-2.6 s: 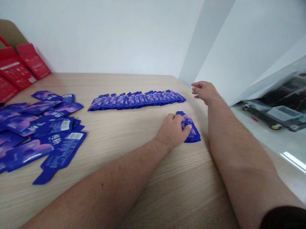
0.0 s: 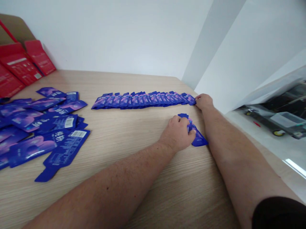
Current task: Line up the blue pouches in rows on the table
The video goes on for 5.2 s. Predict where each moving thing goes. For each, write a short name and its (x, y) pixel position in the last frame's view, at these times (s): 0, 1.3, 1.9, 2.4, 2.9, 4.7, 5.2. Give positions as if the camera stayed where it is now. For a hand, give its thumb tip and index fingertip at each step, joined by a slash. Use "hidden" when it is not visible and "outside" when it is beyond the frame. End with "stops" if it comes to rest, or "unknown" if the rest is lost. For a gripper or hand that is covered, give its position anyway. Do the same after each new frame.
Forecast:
blue pouch: (195, 134) (197, 136) (186, 140) (146, 151) (138, 152) hidden hidden
left hand: (194, 130)/(189, 125) (190, 128)/(190, 120) (178, 135)/(178, 127) (132, 141)/(141, 132) (118, 150)/(125, 139) (123, 159)/(125, 149) (123, 159)/(125, 149)
right hand: (198, 100)/(195, 101) (193, 119)/(194, 115) (177, 122)/(175, 123) (142, 137)/(135, 132) (132, 142)/(127, 136) unknown

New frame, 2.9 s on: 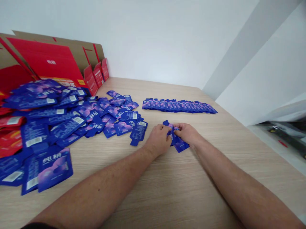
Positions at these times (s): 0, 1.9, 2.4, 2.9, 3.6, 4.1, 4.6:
blue pouch: (179, 140) hidden hidden (157, 104) hidden hidden hidden
left hand: (169, 136)/(172, 130) (173, 141)/(172, 136) (173, 141)/(172, 136) (173, 141)/(171, 136) (174, 140)/(173, 137) stops

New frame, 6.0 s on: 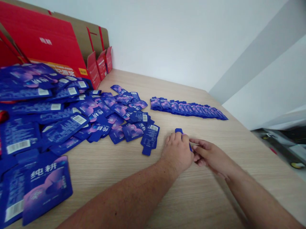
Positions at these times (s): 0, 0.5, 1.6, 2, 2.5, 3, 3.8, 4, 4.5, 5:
blue pouch: (189, 146) (197, 126) (177, 107) (175, 106) (175, 106) (175, 106) (175, 106) (175, 106) hidden hidden
blue pouch: hidden (179, 132) (179, 131) (179, 130) (186, 137) (191, 111) (186, 108) (185, 108) (186, 109) hidden
blue pouch: (151, 137) (151, 137) (151, 137) (151, 137) (151, 137) (151, 137) (151, 137) (151, 137) (151, 137) (151, 149)
left hand: (192, 149)/(187, 141) (187, 149)/(185, 138) (187, 149)/(186, 139) (184, 144)/(185, 133) (180, 141)/(183, 130) (179, 141)/(181, 128) (179, 141)/(183, 129) (180, 141)/(183, 130) (215, 206)/(218, 214) (144, 160)/(150, 152)
right hand: (190, 148)/(186, 144) (197, 130)/(204, 134) (179, 107)/(181, 111) (188, 136)/(190, 140) (178, 150)/(182, 150) (195, 113)/(197, 115) (187, 107)/(191, 111) (189, 107)/(191, 111) (159, 138)/(152, 124) (152, 155)/(149, 140)

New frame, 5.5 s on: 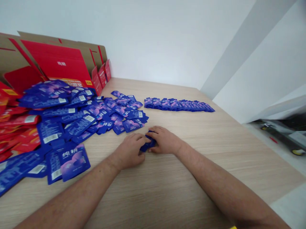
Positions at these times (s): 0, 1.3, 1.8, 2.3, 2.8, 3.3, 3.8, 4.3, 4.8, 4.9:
blue pouch: (148, 143) (183, 103) (185, 104) hidden hidden hidden hidden hidden hidden hidden
blue pouch: (133, 125) (133, 125) (133, 125) (133, 125) (132, 125) (138, 129) (153, 143) (148, 131) (152, 123) (163, 116)
left hand: (141, 152)/(150, 142) (141, 138)/(143, 136) (141, 138)/(143, 135) (142, 142)/(146, 141) (143, 143)/(147, 143) (127, 133)/(125, 122) (138, 136)/(138, 128) (139, 130)/(140, 133) (139, 131)/(139, 132) (141, 136)/(140, 132)
right hand: (149, 152)/(146, 134) (183, 102)/(184, 105) (187, 102)/(186, 105) (156, 113)/(156, 114) (137, 124)/(132, 120) (139, 135)/(139, 127) (156, 145)/(150, 142) (158, 123)/(162, 118) (153, 128)/(157, 132) (164, 122)/(168, 126)

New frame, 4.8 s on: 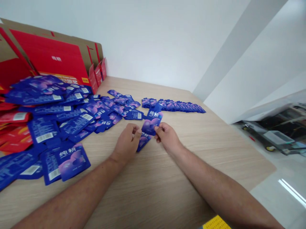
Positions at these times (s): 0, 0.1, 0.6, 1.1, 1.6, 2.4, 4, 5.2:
blue pouch: (152, 122) (163, 115) (189, 103) (184, 106) hidden hidden hidden hidden
blue pouch: (142, 141) (142, 139) (143, 138) (143, 138) (146, 137) (144, 132) (186, 106) hidden
left hand: (140, 130)/(139, 130) (142, 134)/(140, 131) (143, 142)/(143, 135) (143, 143)/(143, 136) (144, 142)/(144, 132) (140, 131)/(136, 128) (143, 133)/(137, 129) (146, 139)/(145, 138)
right hand: (153, 127)/(156, 131) (163, 121)/(166, 125) (192, 104)/(191, 106) (183, 105)/(183, 107) (175, 120)/(175, 122) (146, 135)/(148, 138) (189, 105)/(189, 107) (186, 119)/(185, 119)

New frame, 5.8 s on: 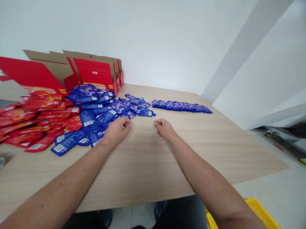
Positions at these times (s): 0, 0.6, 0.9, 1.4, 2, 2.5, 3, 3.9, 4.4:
blue pouch: (99, 135) (99, 135) (107, 141) (140, 137) (143, 138) (142, 137) (141, 137) (153, 141) (162, 135)
blue pouch: (94, 139) (94, 139) (97, 144) (134, 142) (133, 140) (133, 140) (133, 140) (143, 142) (149, 143)
blue pouch: (84, 140) (84, 140) (84, 140) (84, 140) (89, 139) (94, 141) (114, 132) (110, 143) (116, 141)
blue pouch: (68, 143) (68, 143) (68, 143) (68, 143) (66, 141) (63, 139) (91, 139) (107, 137) (107, 137)
left hand: (130, 126)/(131, 125) (96, 122)/(90, 120) (106, 134)/(97, 127) (134, 137)/(133, 130) (97, 136)/(82, 127) (103, 138)/(93, 128) (122, 142)/(116, 135) (133, 144)/(138, 131) (144, 145)/(148, 142)
right hand: (154, 124)/(154, 123) (146, 130)/(145, 126) (144, 132)/(142, 128) (139, 137)/(138, 130) (139, 138)/(139, 129) (139, 139)/(139, 129) (138, 141)/(138, 131) (150, 145)/(150, 132) (160, 138)/(160, 127)

